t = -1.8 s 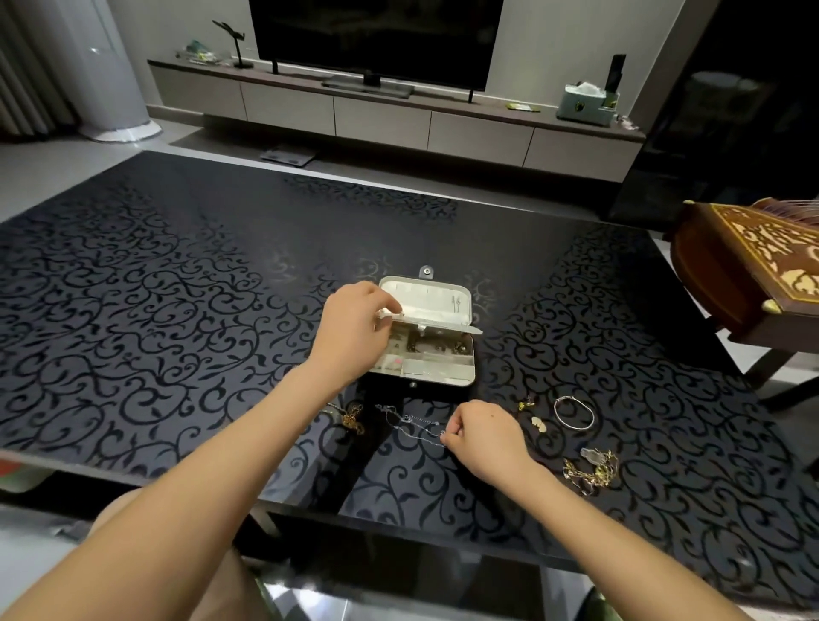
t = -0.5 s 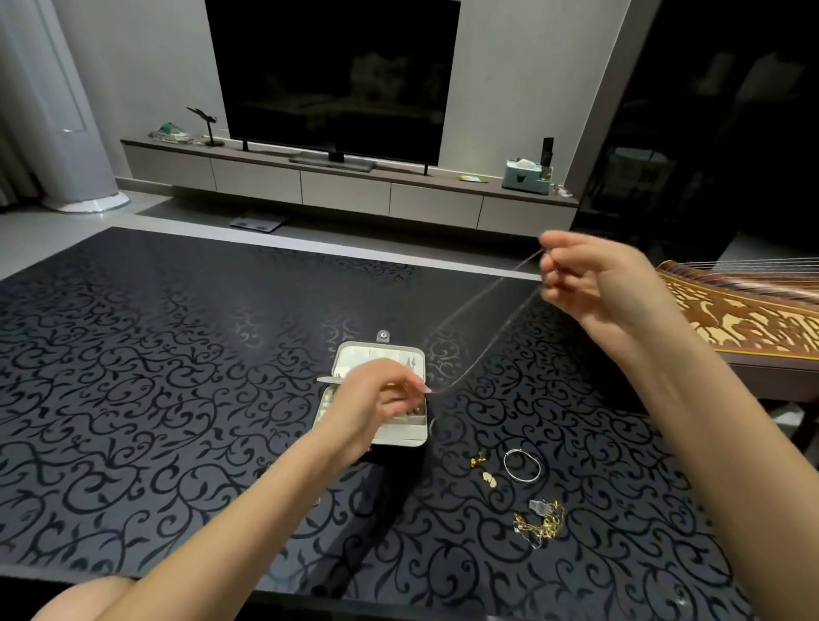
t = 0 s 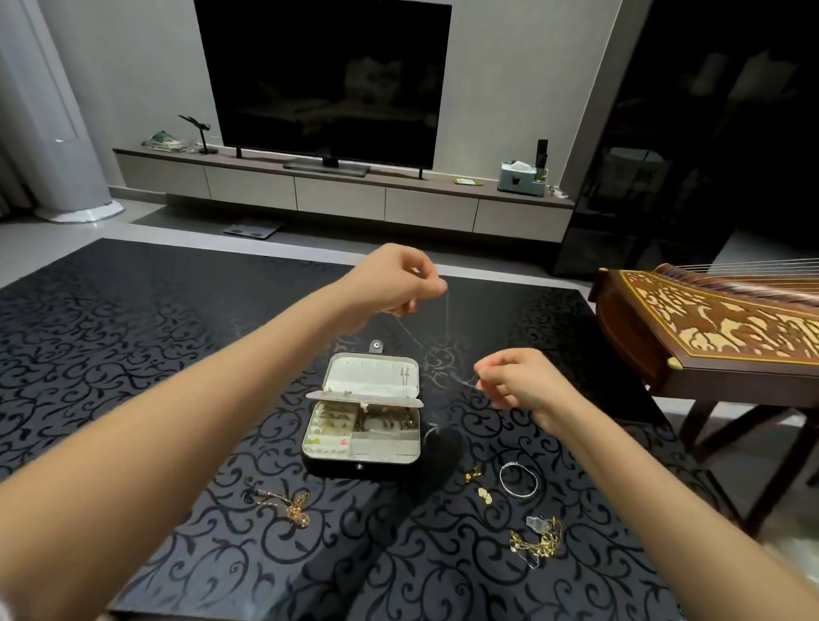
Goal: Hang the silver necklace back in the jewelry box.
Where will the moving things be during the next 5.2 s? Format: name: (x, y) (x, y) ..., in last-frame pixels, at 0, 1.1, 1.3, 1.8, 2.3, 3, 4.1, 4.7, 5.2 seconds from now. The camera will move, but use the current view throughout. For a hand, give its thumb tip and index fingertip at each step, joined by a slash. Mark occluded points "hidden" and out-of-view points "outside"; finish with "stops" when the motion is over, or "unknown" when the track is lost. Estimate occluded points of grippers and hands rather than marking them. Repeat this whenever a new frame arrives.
jewelry box with white lining: (365, 416) (365, 416) (373, 409) (375, 414) (375, 400) stops
thin silver necklace: (442, 361) (398, 297) (407, 305) (401, 309) (389, 302) (393, 350) (390, 352) stops
left hand: (446, 284)/(436, 292) (366, 282)/(375, 284) (374, 358)/(378, 363) (383, 380)/(378, 376) (382, 389)/(378, 381) (384, 388)/(381, 383) stops
right hand: (486, 380)/(476, 378) (409, 258)/(406, 261) (402, 262)/(406, 266) (400, 261)/(405, 268) (395, 258)/(396, 265) (394, 326)/(395, 333) (393, 332)/(407, 327) (396, 347)/(396, 332) (395, 344)/(395, 329)

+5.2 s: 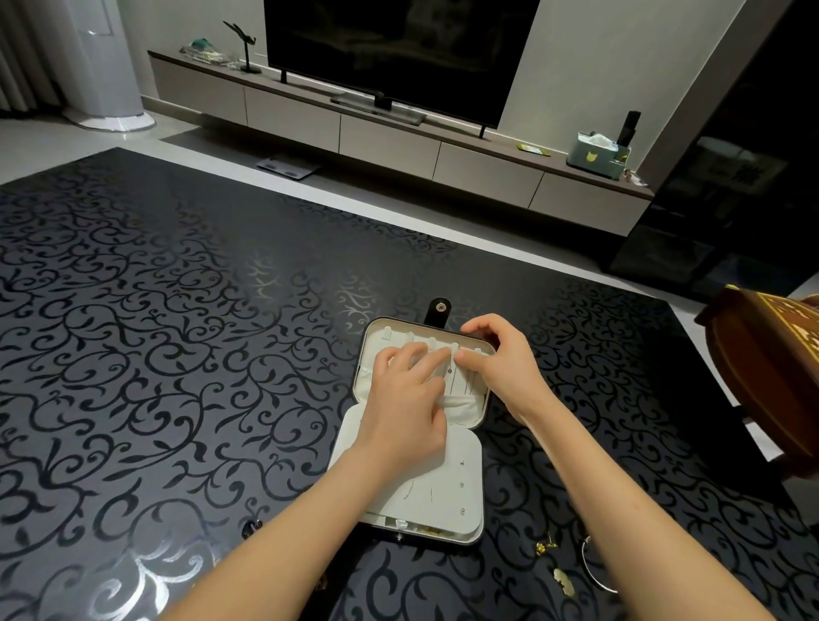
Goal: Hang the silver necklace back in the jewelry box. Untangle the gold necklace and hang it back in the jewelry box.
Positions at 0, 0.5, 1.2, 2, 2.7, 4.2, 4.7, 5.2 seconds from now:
jewelry box with white lining: (415, 433) (416, 434) (413, 435) (419, 439) (410, 460) stops
rose-gold necklace with black pendant: (326, 563) (326, 563) (326, 563) (326, 563) (326, 563) (318, 545) (439, 407) (485, 334)
left hand: (432, 409)/(436, 405) (434, 414)/(434, 419) (435, 414)/(436, 416) (425, 365)/(438, 353) (336, 360)/(363, 359) (330, 428)/(325, 449) (355, 350)/(342, 335) (335, 339)/(345, 303)
right hand: (455, 351)/(458, 330) (455, 366)/(462, 336) (456, 372)/(462, 339) (473, 365)/(465, 338) (484, 354)/(469, 346) (334, 494)/(333, 519) (496, 476)/(517, 506) (647, 310)/(632, 304)

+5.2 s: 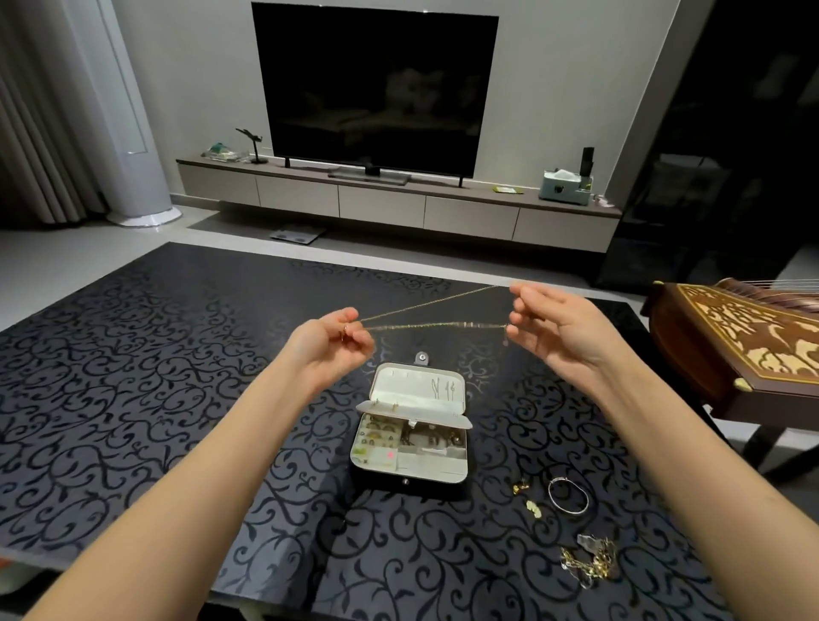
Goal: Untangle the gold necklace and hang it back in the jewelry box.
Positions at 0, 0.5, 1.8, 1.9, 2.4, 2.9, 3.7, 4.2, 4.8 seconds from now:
jewelry box with white lining: (413, 428) (413, 428) (420, 409) (420, 412) (425, 424) stops
rose-gold necklace with black pendant: (435, 318) (447, 302) (434, 305) (430, 307) (429, 313) (419, 365) (425, 374) stops
left hand: (352, 339)/(356, 315) (387, 355)/(405, 356) (394, 375)/(407, 368) (394, 379)/(403, 376) (400, 389)/(400, 393) (406, 381)/(406, 385) (414, 361)/(414, 364) stops
right hand: (516, 290)/(506, 287) (454, 233)/(447, 242) (442, 250)/(436, 257) (441, 253)/(433, 261) (432, 263)/(426, 270) (424, 341)/(419, 347) (423, 350)/(421, 347) (427, 351)/(433, 354) (429, 358)/(426, 345)

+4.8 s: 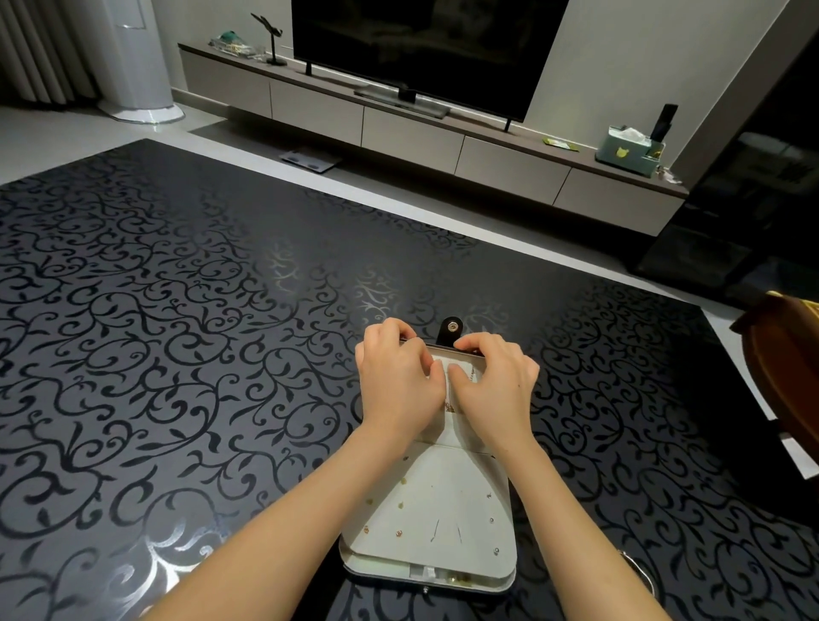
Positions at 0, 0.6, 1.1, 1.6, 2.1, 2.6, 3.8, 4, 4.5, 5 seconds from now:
yellow gold necklace: hidden hidden hidden hidden hidden hidden (589, 620) (589, 620) (589, 620) outside
left hand: (432, 365)/(425, 376) (444, 352)/(438, 357) (444, 354)/(437, 362) (438, 358)/(430, 369) (426, 379)/(423, 388) (432, 384)/(430, 370) (483, 410)/(507, 411) (556, 569)/(551, 542) (474, 579)/(512, 554) (543, 572)/(551, 554)
right hand: (454, 363)/(453, 345) (451, 368)/(454, 379) (456, 366)/(455, 376) (461, 355)/(464, 363) (455, 382)/(458, 359) (453, 373)/(453, 350) (526, 412)/(512, 398) (582, 521)/(574, 514) outside outside

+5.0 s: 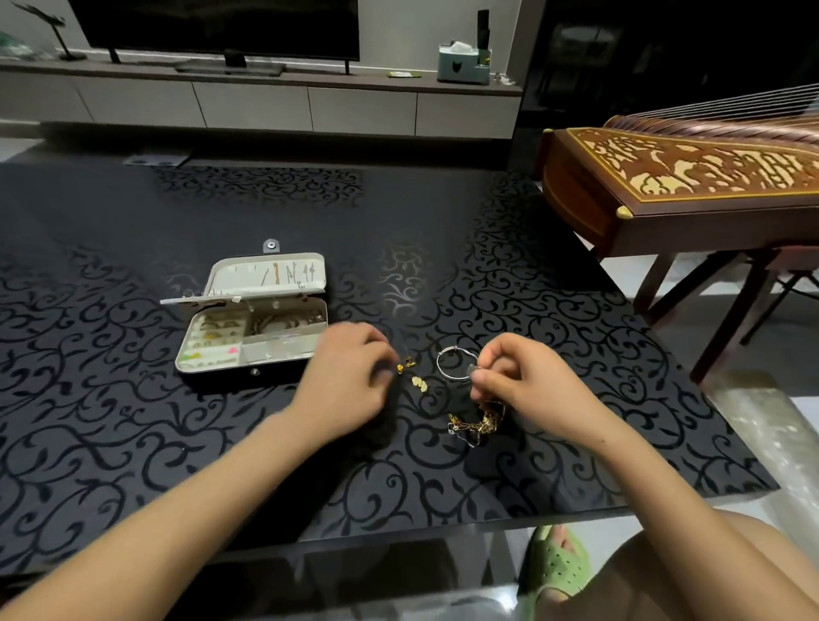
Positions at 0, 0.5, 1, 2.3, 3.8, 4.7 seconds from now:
yellow gold necklace: (471, 425) (473, 426) (371, 418) (340, 391) (316, 420) (341, 406)
silver chain with clear pendant: (484, 399) (467, 367) (376, 417) (259, 456) (286, 390) (321, 429)
left hand: (384, 378)/(392, 366) (479, 409)/(477, 417) (371, 385)/(379, 405) (278, 385)/(309, 394) (288, 419)/(288, 337) (277, 394)/(280, 412)
right hand: (467, 372)/(478, 373) (467, 335)/(470, 338) (393, 390)/(396, 393) (333, 399)/(334, 393) (291, 416)/(282, 428) (335, 424)/(338, 437)

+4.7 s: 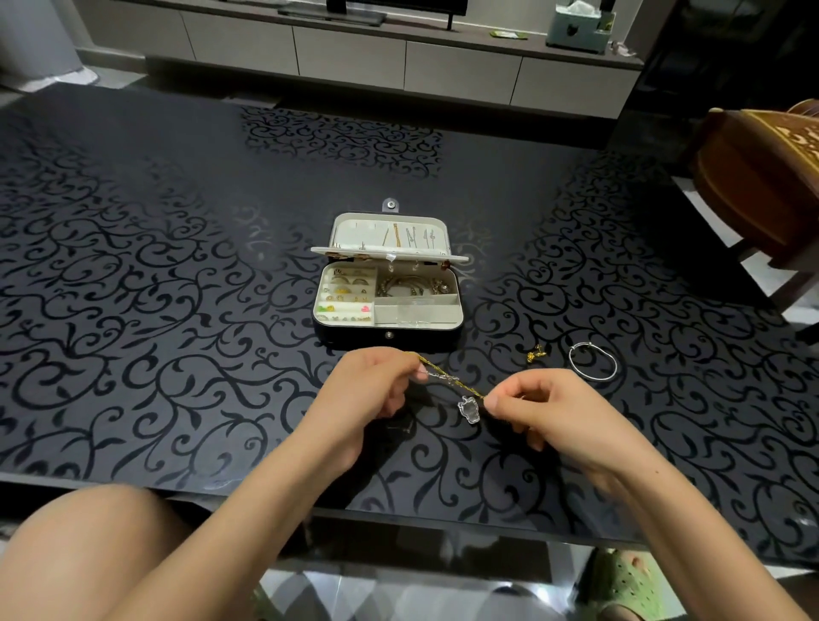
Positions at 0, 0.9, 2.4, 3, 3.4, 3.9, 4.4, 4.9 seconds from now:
yellow gold necklace: (452, 379) (466, 420) (495, 402) (491, 381) (473, 404) (475, 353) (464, 415) (451, 374)
silver chain with clear pendant: (463, 403) (442, 409) (455, 388) (405, 416) stops
left hand: (419, 359)/(426, 378) (448, 354)/(436, 386) (387, 311)/(398, 343) (352, 335)/(356, 331) (478, 366)/(494, 365) (441, 322)/(435, 333) (477, 329)/(459, 348) (455, 341)/(448, 347)
right hand: (479, 401)/(483, 416) (417, 383)/(417, 401) (499, 317)/(478, 309) (489, 351)/(473, 367) (466, 327)/(471, 356) (483, 361)/(487, 391) (451, 349)/(444, 353) (507, 319)/(506, 330)

